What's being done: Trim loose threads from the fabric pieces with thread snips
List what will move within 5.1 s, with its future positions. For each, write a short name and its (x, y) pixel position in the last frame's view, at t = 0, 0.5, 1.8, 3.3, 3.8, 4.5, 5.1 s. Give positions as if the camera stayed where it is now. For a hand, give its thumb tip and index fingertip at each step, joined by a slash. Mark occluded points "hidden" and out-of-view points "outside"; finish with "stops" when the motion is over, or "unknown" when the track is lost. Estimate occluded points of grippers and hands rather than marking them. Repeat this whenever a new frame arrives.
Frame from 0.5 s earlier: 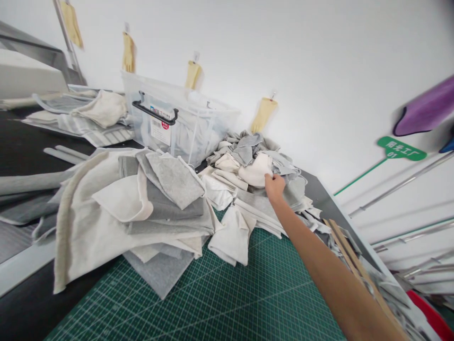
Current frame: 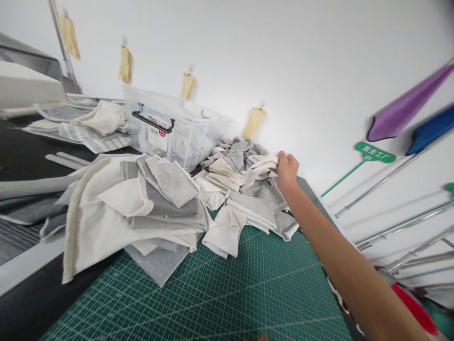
cream folded fabric piece: (264, 169) (331, 200) outside outside outside outside outside
right hand: (281, 148)/(277, 157) (384, 158)/(366, 170) outside/(281, 321) outside outside outside outside

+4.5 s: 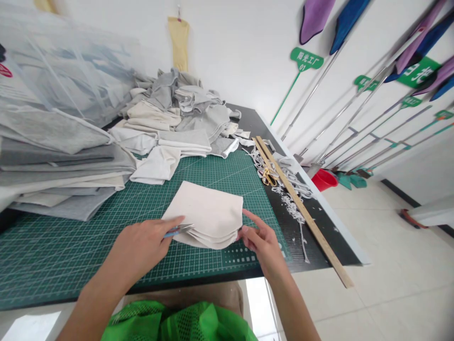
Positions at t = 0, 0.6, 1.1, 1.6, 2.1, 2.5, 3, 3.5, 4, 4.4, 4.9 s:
blue thread snips: (177, 230) (156, 248) (167, 262) (197, 274) (216, 275) (218, 271) (220, 267) (222, 267) (223, 266) (223, 265) (215, 265)
cream folded fabric piece: (206, 214) (198, 221) stops
left hand: (167, 233)/(183, 218) (153, 248)/(172, 236) (171, 262)/(183, 241) (199, 278)/(209, 251) (212, 281)/(217, 253) (216, 276)/(224, 253) (213, 275)/(231, 256) (216, 273)/(231, 257) (219, 272)/(232, 254) (214, 272)/(229, 257) (208, 275)/(217, 255)
right hand: (242, 226)/(240, 210) (247, 246)/(243, 238) (245, 256)/(239, 247) (237, 265)/(232, 257) (239, 265)/(234, 263) (242, 267)/(237, 266) (241, 267)/(238, 267) (242, 265)/(239, 268) (241, 265)/(238, 267) (243, 264)/(239, 267) (246, 263)/(243, 265)

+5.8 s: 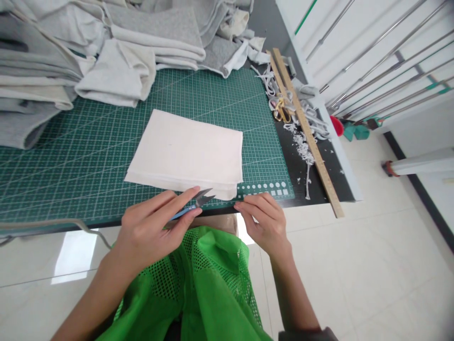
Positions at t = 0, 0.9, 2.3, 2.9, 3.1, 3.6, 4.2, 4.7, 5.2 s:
blue thread snips: (194, 205) (191, 206) (193, 202) (193, 203) (194, 202) (194, 203) (199, 205) (219, 201) (221, 200)
left hand: (191, 208)/(197, 189) (192, 209)/(196, 190) (191, 207)/(197, 187) (193, 206)/(197, 187) (193, 206)/(197, 188) (191, 205)/(197, 186) (196, 210)/(204, 189) (217, 212)/(223, 191) (222, 207)/(225, 191)
right hand: (240, 206)/(234, 207) (324, 140)/(320, 139) (243, 181)/(235, 178) (246, 183)/(242, 184) (243, 192)/(238, 191) (234, 197)/(230, 194) (237, 198)/(234, 191) (239, 194)/(235, 195) (240, 195)/(238, 195)

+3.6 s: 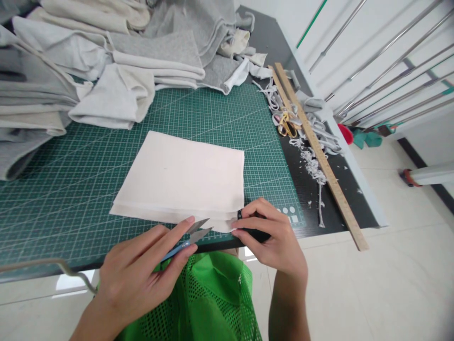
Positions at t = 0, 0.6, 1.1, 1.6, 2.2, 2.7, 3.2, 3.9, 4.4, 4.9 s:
blue thread snips: (187, 240) (193, 243) (217, 235) (219, 234) (220, 235) (221, 235) (218, 236) (339, 163) (339, 186) (340, 215)
left hand: (184, 241)/(191, 220) (190, 247)/(199, 224) (214, 250)/(222, 223) (220, 244)/(224, 222) (221, 243)/(223, 224) (223, 239)/(227, 227) (222, 239)/(230, 226) (389, 193)/(305, 138) outside/(374, 183) (353, 228)/(348, 174)
right hand: (235, 230)/(230, 226) (238, 230)/(235, 222) (241, 226)/(236, 228) (242, 227)/(239, 228) (243, 225)/(240, 227) (242, 225)/(241, 227) (241, 226)/(241, 227) (244, 228)/(244, 235) unknown

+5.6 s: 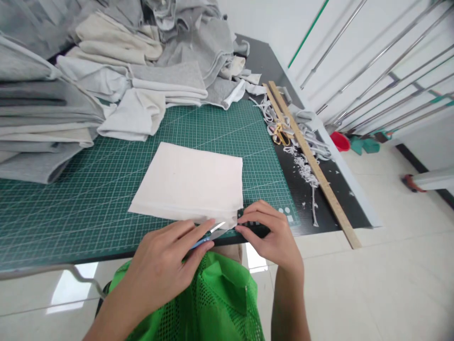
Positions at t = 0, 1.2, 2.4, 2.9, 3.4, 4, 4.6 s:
blue thread snips: (211, 235) (204, 230) (202, 230) (221, 213) (226, 208) (232, 208) (233, 211)
cream folded fabric piece: (193, 184) (193, 184) (191, 183) (191, 183) (194, 181) (208, 182) (206, 185)
left hand: (206, 242)/(215, 222) (201, 237)/(209, 215) (202, 236)/(210, 215) (213, 219)/(224, 200) (214, 214)/(230, 197) (222, 210)/(232, 199) (223, 211)/(236, 201)
right hand: (238, 225)/(237, 224) (240, 226)/(235, 224) (237, 205)/(233, 206) (238, 201)/(236, 205) (241, 199)/(239, 206) (254, 200)/(246, 208) (250, 207)/(247, 212)

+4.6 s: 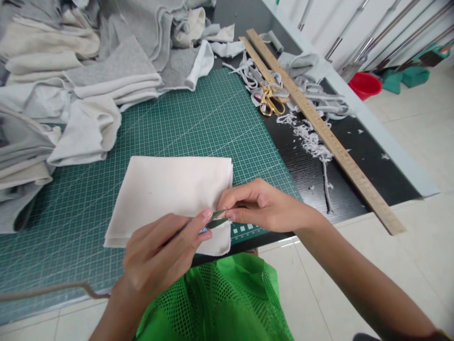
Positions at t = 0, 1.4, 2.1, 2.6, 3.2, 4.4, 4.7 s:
blue thread snips: (209, 224) (207, 224) (209, 222) (212, 221) (210, 219) (186, 218) (173, 234)
left hand: (200, 224)/(207, 213) (201, 226)/(208, 210) (202, 225)/(209, 210) (203, 226)/(211, 211) (207, 224)/(216, 206) (193, 220)/(199, 205) (183, 235)/(187, 216)
right hand: (225, 219)/(222, 225) (224, 224)/(224, 219) (223, 225)/(223, 218) (224, 223)/(225, 216) (225, 220)/(226, 213) (221, 217)/(224, 217) (241, 231)/(233, 224)

